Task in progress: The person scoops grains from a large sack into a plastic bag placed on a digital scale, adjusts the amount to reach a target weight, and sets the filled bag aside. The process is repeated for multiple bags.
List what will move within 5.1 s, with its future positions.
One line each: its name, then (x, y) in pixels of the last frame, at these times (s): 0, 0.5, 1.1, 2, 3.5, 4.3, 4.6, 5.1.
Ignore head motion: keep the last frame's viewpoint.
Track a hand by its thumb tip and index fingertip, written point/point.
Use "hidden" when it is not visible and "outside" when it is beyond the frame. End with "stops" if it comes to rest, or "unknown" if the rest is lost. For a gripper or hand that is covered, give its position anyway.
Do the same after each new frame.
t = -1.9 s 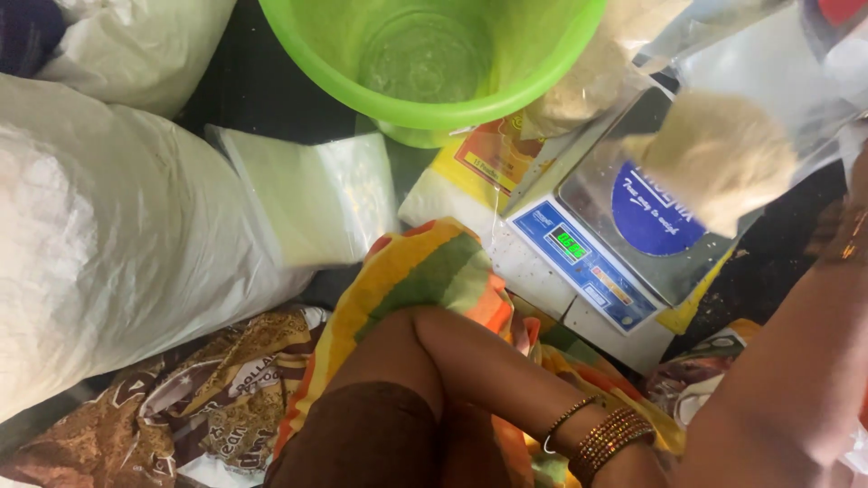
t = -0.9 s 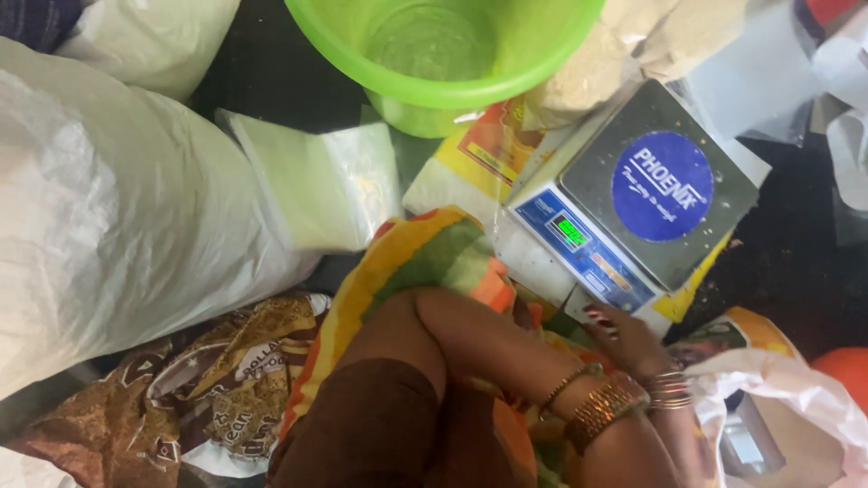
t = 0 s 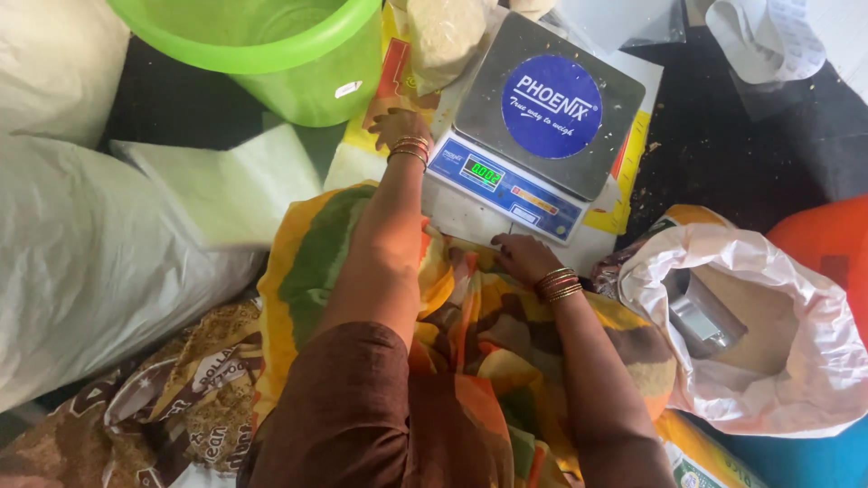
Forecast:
clear plastic bag for grains: (423, 169) (422, 167) (465, 179) (614, 218) (569, 228) (568, 230) (563, 234) (563, 234)
left hand: (417, 129)/(387, 108) (409, 117)/(410, 123) (489, 103)/(473, 100) (557, 204)/(540, 172) (583, 248)/(554, 250) (567, 228)/(563, 175) (555, 235)/(552, 203) (541, 222)/(552, 203)
right hand: (497, 258)/(495, 244) (497, 259)/(495, 243) (502, 228)/(496, 214) (656, 201)/(644, 185) (584, 213)/(575, 208) (564, 219)/(567, 216) (557, 223)/(555, 212) (553, 227)/(555, 216)

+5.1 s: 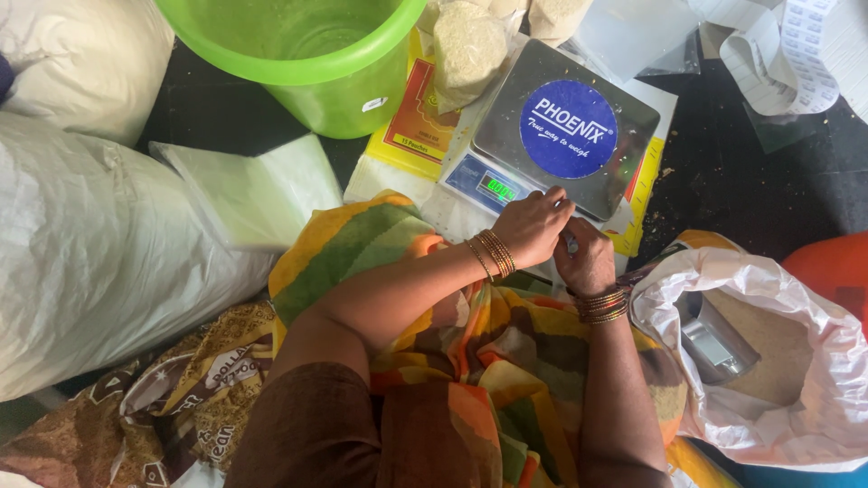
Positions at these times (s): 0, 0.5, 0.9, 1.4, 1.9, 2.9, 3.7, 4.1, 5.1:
clear plastic bag for grains: (570, 241) (574, 245) (585, 268) (539, 287) (522, 291) (500, 268) (512, 248) (513, 249) (499, 242)
steel scoop mug with handle: (712, 340) (712, 340) (712, 340) (712, 340) (712, 340) (736, 346) (786, 355) (771, 347) (707, 318)
left hand: (549, 230)/(559, 211) (564, 228)/(564, 216) (600, 382)/(583, 374) (574, 345)/(574, 333) (550, 331)/(545, 330) (495, 254)/(515, 226) (490, 242)/(522, 196) (497, 243)/(525, 199) (488, 236)/(510, 191)
right hand: (560, 235)/(562, 224) (552, 241)/(551, 216) (562, 207)/(567, 193) (502, 279)/(497, 258) (509, 296)/(507, 278) (686, 303)/(706, 298) (715, 295)/(737, 298) (719, 285)/(726, 288) (769, 318)/(747, 321)

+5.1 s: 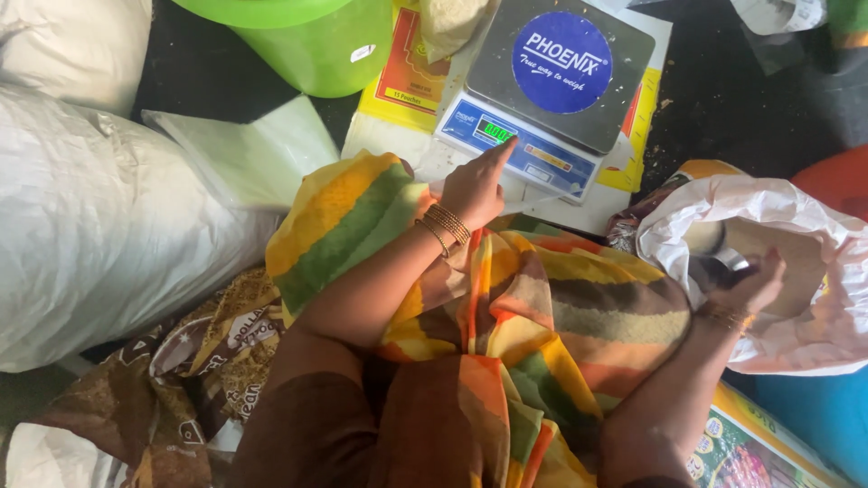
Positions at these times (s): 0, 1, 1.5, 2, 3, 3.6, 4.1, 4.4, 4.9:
clear plastic bag for grains: (505, 190) (513, 202) (510, 227) (502, 211) (514, 205) (505, 191) (507, 191) (508, 195) (505, 202)
steel scoop mug with handle: (715, 255) (670, 233) (561, 221) (586, 201) (759, 301) (699, 261) (760, 280) (775, 262) (594, 205)
left hand: (493, 185)/(513, 136) (493, 200)/(514, 150) (512, 227)/(530, 173) (497, 199)/(514, 155) (496, 191)/(514, 152) (495, 173)/(509, 132) (490, 180)/(510, 140) (491, 184)/(511, 143) (495, 191)/(513, 145)
right hand: (777, 249)/(755, 254) (776, 261)/(762, 255) (529, 210)/(552, 199) (539, 197)/(565, 195) (690, 253)/(699, 262) (714, 234)/(719, 238) (829, 300)/(814, 291) (842, 296)/(829, 291) (640, 216)/(656, 200)

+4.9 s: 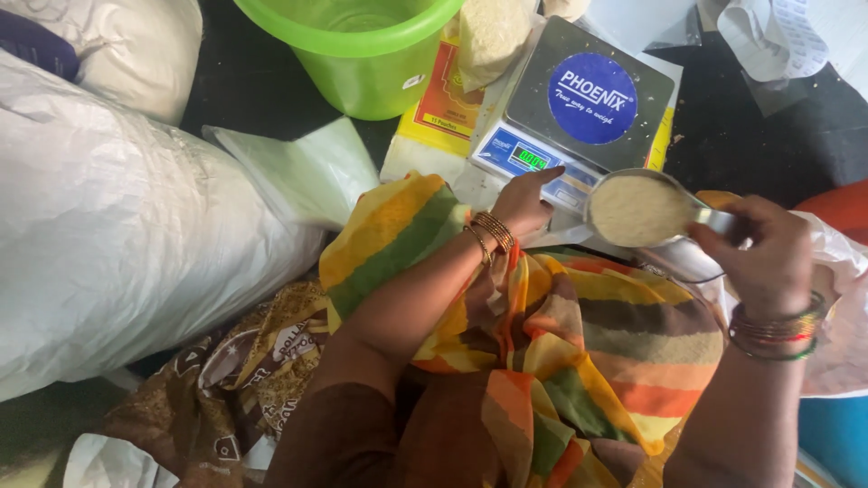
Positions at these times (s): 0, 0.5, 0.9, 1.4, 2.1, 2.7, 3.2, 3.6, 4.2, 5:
steel scoop mug with handle: (648, 220) (648, 205) (657, 211) (782, 280) (737, 265) (806, 320) (682, 227) (656, 208) (665, 213) (733, 270)
right hand: (698, 230)/(712, 216) (597, 216)/(622, 196) (675, 220)/(706, 214) (803, 283)/(823, 282) (720, 252)/(734, 253) (861, 309)/(859, 315) (725, 251)/(754, 255) (615, 229)/(645, 220) (711, 216)/(725, 213) (715, 216)/(747, 194)

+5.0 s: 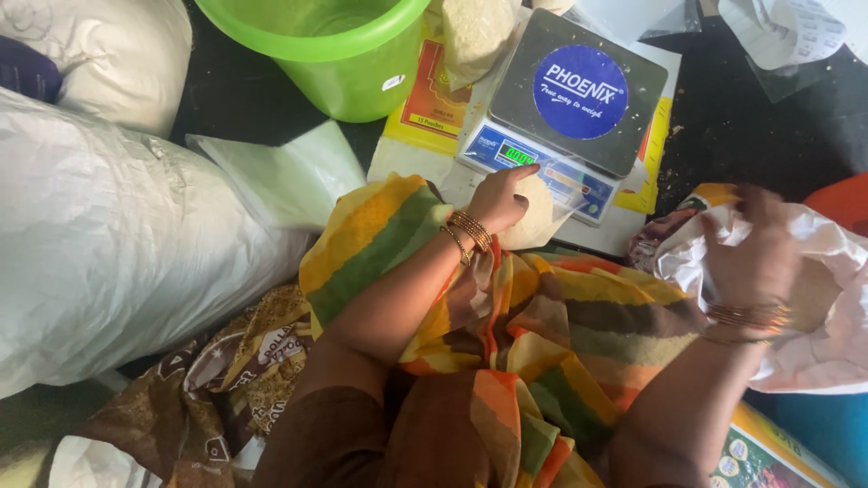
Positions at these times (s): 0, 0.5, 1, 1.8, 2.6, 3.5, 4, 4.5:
clear plastic bag for grains: (534, 211) (527, 201) (571, 151) (585, 105) stops
left hand: (521, 199)/(538, 164) (515, 192)/(529, 155) (569, 113)/(577, 77) (536, 79)/(535, 73) (527, 86)/(535, 93) (518, 82)/(532, 82) (461, 26)/(484, 14) (552, 50)/(571, 41)
right hand: (704, 219)/(737, 196) (555, 217)/(562, 214) (641, 156)/(643, 165) (651, 126)/(681, 103) (609, 145)/(612, 132) (637, 139)/(625, 125) (699, 145)/(701, 140) (676, 137)/(675, 134)

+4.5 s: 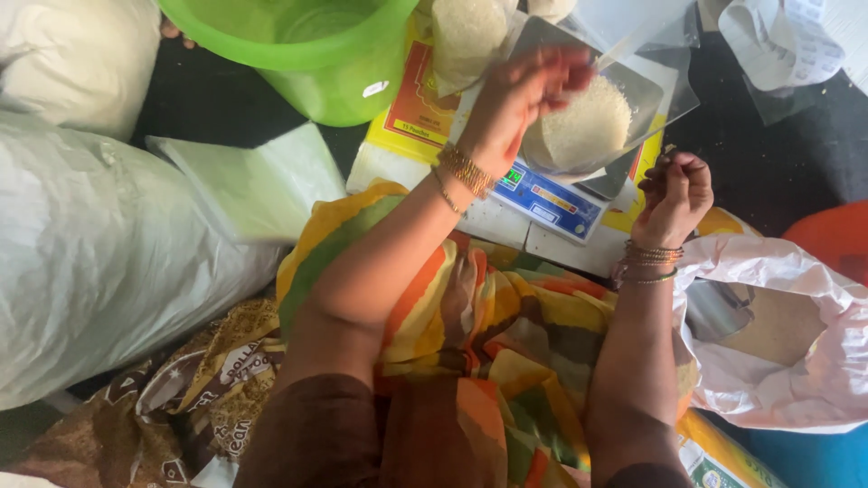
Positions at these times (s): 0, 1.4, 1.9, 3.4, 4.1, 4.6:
clear plastic bag for grains: (586, 122) (580, 132) (581, 133) (581, 133) (569, 134) (576, 131)
left hand: (554, 70)/(575, 61) (531, 125)/(533, 109) (514, 115)/(516, 106) (508, 119)/(521, 118) (516, 115)/(526, 115) (504, 108)/(512, 108)
right hand: (679, 163)/(678, 160) (587, 119)/(578, 112) (724, 73)/(704, 88) (703, 167)/(696, 156) (543, 159)/(554, 114) (684, 69)/(667, 83)

